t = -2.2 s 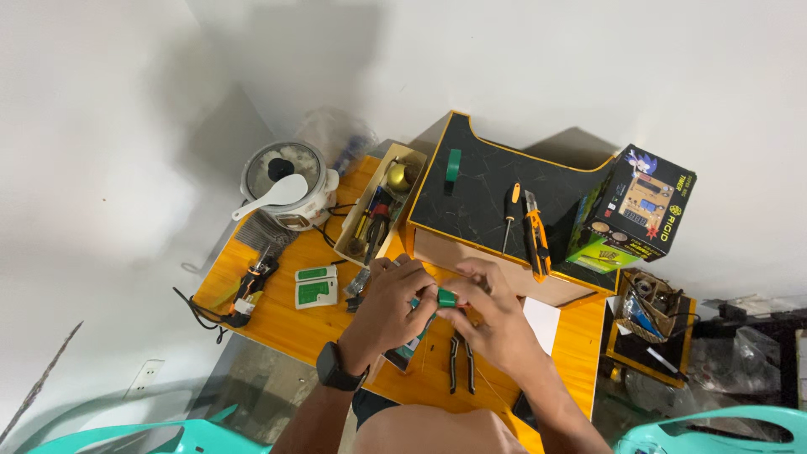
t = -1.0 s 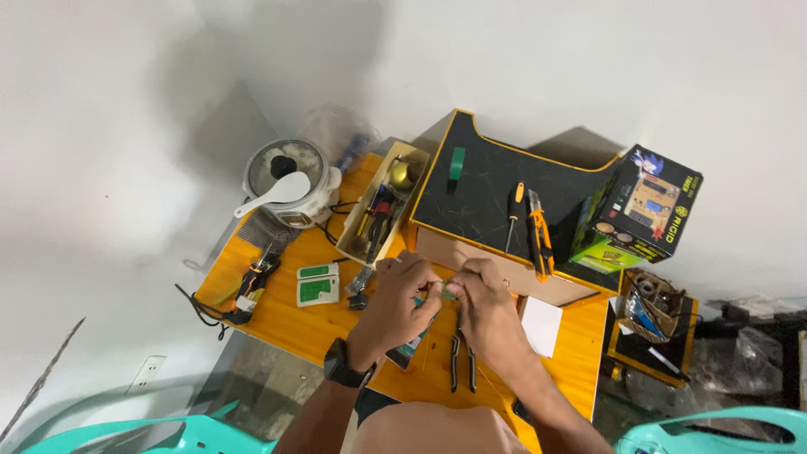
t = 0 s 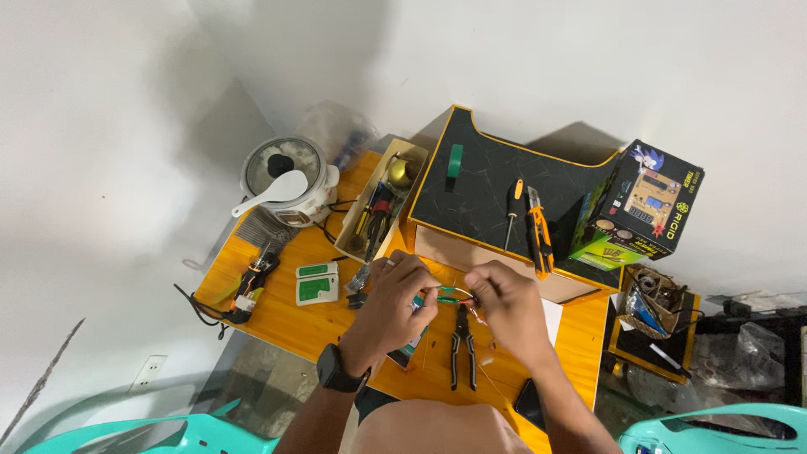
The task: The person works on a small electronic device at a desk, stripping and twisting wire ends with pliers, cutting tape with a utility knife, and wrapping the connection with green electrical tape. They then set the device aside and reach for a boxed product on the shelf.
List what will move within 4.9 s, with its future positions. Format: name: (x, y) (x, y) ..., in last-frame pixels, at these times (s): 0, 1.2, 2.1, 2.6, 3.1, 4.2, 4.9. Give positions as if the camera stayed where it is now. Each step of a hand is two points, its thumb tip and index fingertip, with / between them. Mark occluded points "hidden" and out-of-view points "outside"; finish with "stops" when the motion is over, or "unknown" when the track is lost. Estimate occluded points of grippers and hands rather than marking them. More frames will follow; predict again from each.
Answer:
red and white wire harness with green tape: (451, 299) (454, 304) (455, 300) (477, 282) (542, 254) (418, 270) (479, 243)
left hand: (434, 296)/(431, 293) (442, 300)/(439, 298) (447, 300)/(440, 299) (439, 297)/(446, 280) (396, 279)/(392, 281) (368, 208)/(396, 217) (486, 258)/(487, 269)
right hand: (468, 282)/(466, 281) (453, 317)/(450, 298) (458, 295)/(455, 294) (497, 270)/(491, 274) (592, 253)/(585, 266) (451, 305)/(447, 298) (504, 240)/(501, 224)

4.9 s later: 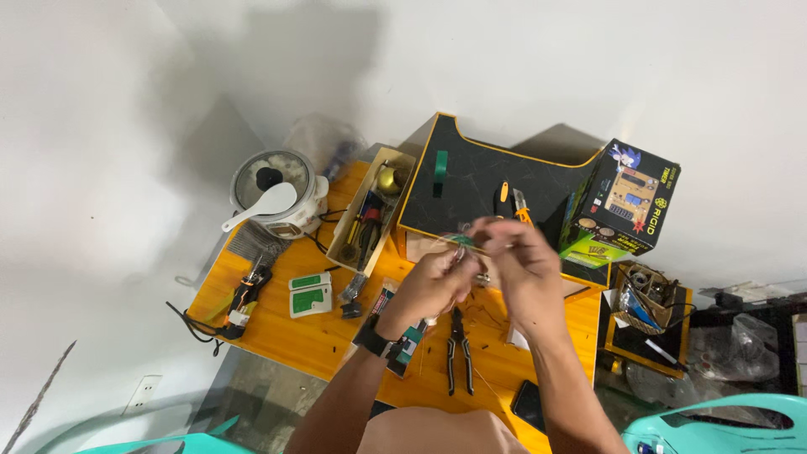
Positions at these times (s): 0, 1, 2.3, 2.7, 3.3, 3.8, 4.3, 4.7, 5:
red and white wire harness with green tape: (464, 250) (504, 255) (379, 230) (427, 218) (561, 178) (556, 189) (563, 189) (574, 139) (604, 184)
black Rigid timer box: (627, 198) (627, 198) (496, 197) (486, 198) (501, 185) stops
green Allan product box: (586, 243) (586, 243) (586, 243) (586, 243) (570, 224) (568, 222) (574, 231) (573, 229) (574, 236)
left hand: (472, 265)/(474, 275) (534, 298)/(531, 273) (388, 224)/(389, 250) (440, 217)/(429, 240) (591, 195)/(582, 165) (577, 206)/(575, 167) (581, 204)/(581, 164) (587, 149)/(585, 131) (597, 190)/(615, 173)
right hand: (486, 246)/(484, 230) (527, 248)/(517, 239) (461, 232)/(493, 211) (459, 229)/(481, 213) (582, 230)/(603, 199) (585, 225)/(616, 205) (654, 194)/(654, 173) (660, 192)/(647, 168) (657, 195)/(647, 170)

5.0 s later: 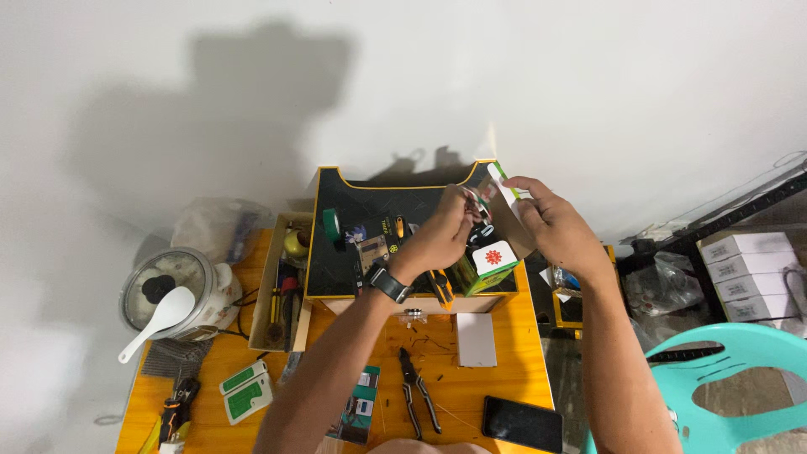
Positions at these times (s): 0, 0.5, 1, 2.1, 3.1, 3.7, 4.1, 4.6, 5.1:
red and white wire harness with green tape: (477, 209) (487, 240) (490, 259) (477, 228) hidden hidden hidden hidden hidden
green Allan product box: (485, 246) (477, 253) (473, 254) (469, 247) (461, 254) (453, 243) (448, 245) (449, 250) (452, 242)
left hand: (472, 217)/(482, 196) (470, 236)/(477, 231) (465, 255)/(477, 251) (480, 235)/(463, 237) (454, 240)/(458, 237) (448, 247)/(436, 190) (452, 245)/(430, 191) (432, 224)/(432, 209) (428, 231)/(430, 217)
right hand: (522, 208)/(507, 186) (524, 220)/(500, 217) (522, 220)/(500, 212) (492, 211)/(490, 200) (474, 229)/(475, 211) (458, 245)/(461, 222) (453, 250)/(454, 223) (463, 257)/(457, 232) (459, 270)/(458, 238)

